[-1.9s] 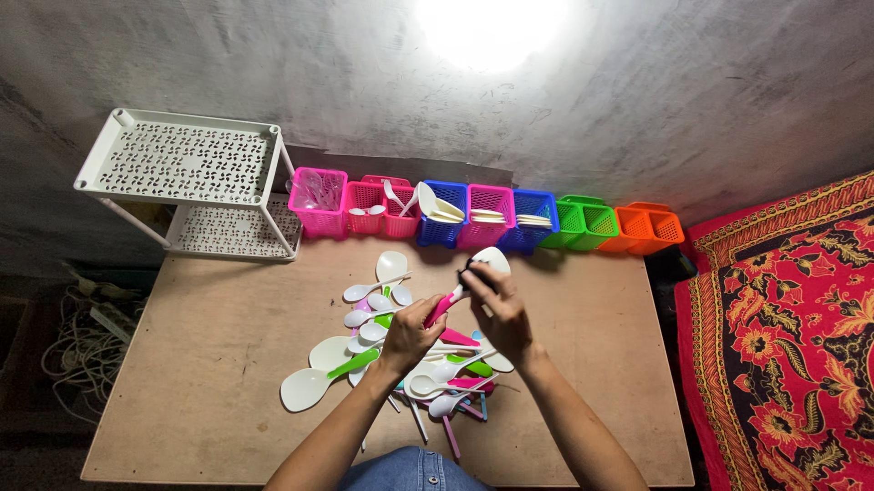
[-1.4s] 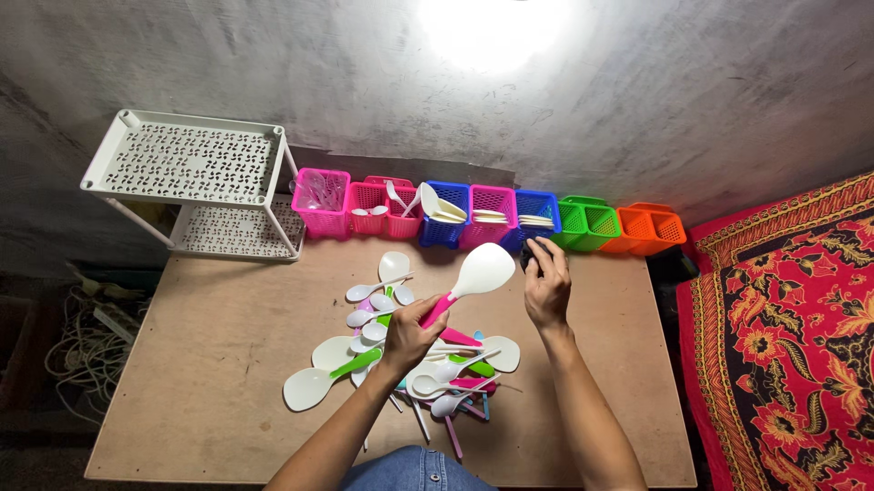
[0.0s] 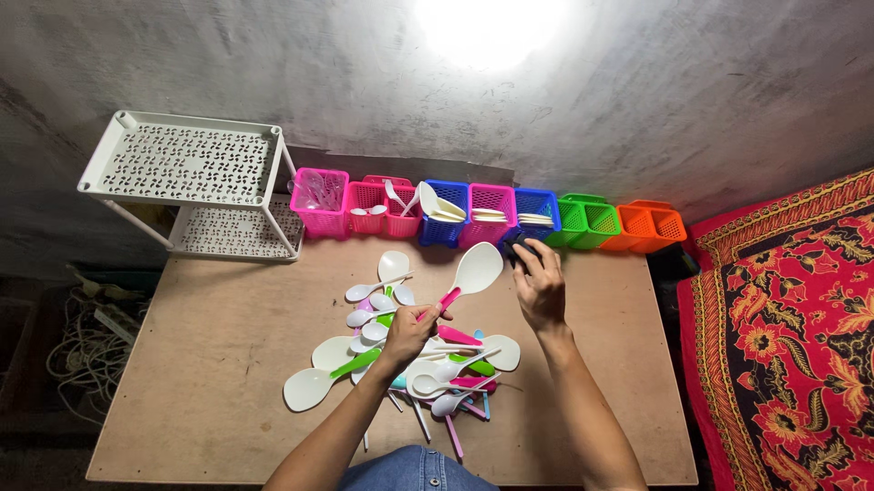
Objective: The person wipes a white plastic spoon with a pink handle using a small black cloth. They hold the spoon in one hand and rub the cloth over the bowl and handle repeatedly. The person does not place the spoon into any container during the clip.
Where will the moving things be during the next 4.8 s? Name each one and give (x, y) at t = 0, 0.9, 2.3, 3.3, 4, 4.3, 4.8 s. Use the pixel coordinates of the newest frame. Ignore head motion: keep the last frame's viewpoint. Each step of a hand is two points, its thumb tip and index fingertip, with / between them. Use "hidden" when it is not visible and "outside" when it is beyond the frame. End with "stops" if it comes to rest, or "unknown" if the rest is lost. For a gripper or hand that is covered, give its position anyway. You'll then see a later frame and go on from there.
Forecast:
small black cloth: (515, 250) (457, 280) (458, 294) (509, 245) (522, 244) (457, 289) (510, 253)
right hand: (518, 263)/(518, 245) (465, 302)/(458, 285) (466, 312)/(456, 293) (511, 261)/(509, 243) (519, 257)/(519, 237) (465, 313)/(452, 292) (508, 277)/(509, 251)

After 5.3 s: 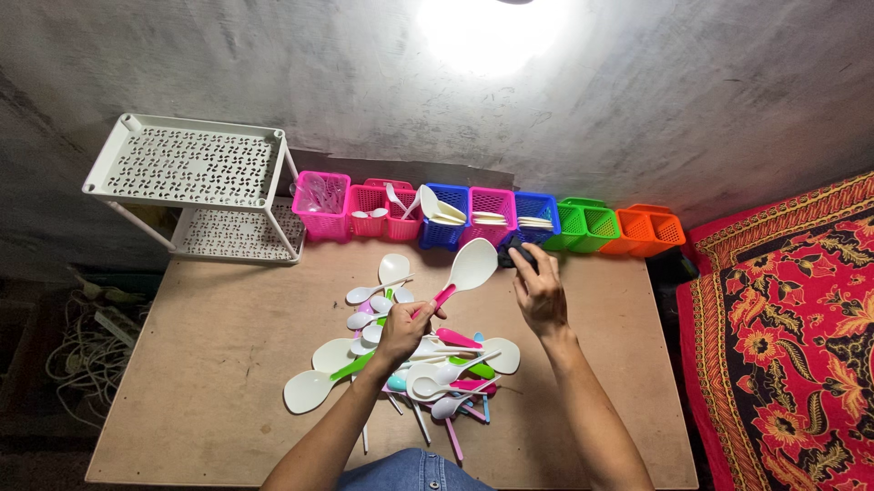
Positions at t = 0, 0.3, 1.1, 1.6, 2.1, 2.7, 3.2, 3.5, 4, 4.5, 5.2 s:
small black cloth: (519, 255) (470, 277) (457, 284) (495, 253) (521, 242) (515, 249) (475, 272) (509, 245) (508, 246) (462, 274) (466, 273)
right hand: (517, 273)/(512, 249) (474, 296)/(468, 281) (464, 305)/(453, 285) (497, 269)/(499, 247) (517, 257)/(514, 232) (516, 265)/(511, 239) (479, 289)/(468, 267) (510, 262)/(514, 238) (506, 260)/(503, 239) (470, 287)/(464, 271) (472, 284)/(468, 268)

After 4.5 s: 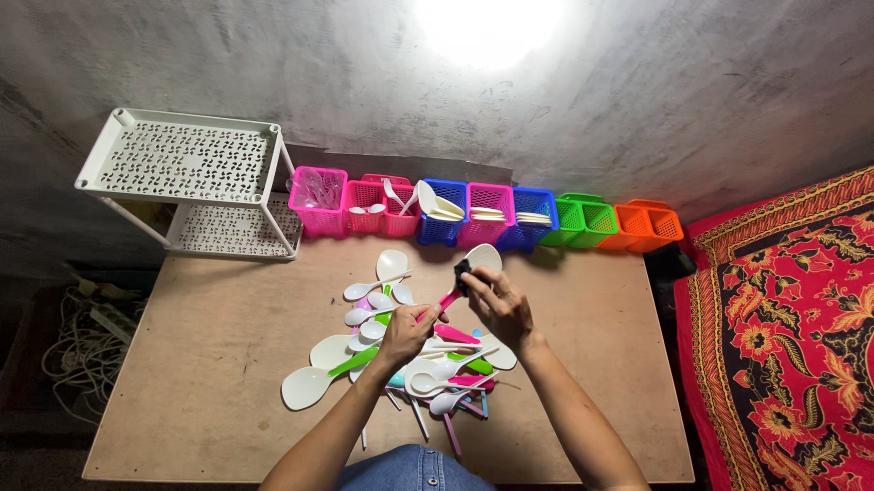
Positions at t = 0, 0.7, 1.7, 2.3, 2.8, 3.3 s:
small black cloth: (464, 276) (468, 274) (488, 258) (512, 240) (509, 243) (472, 270)
right hand: (471, 288)/(465, 272) (473, 285)/(470, 269) (494, 272)/(495, 254) (507, 260)/(507, 243) (507, 261)/(504, 240) (476, 284)/(470, 265)

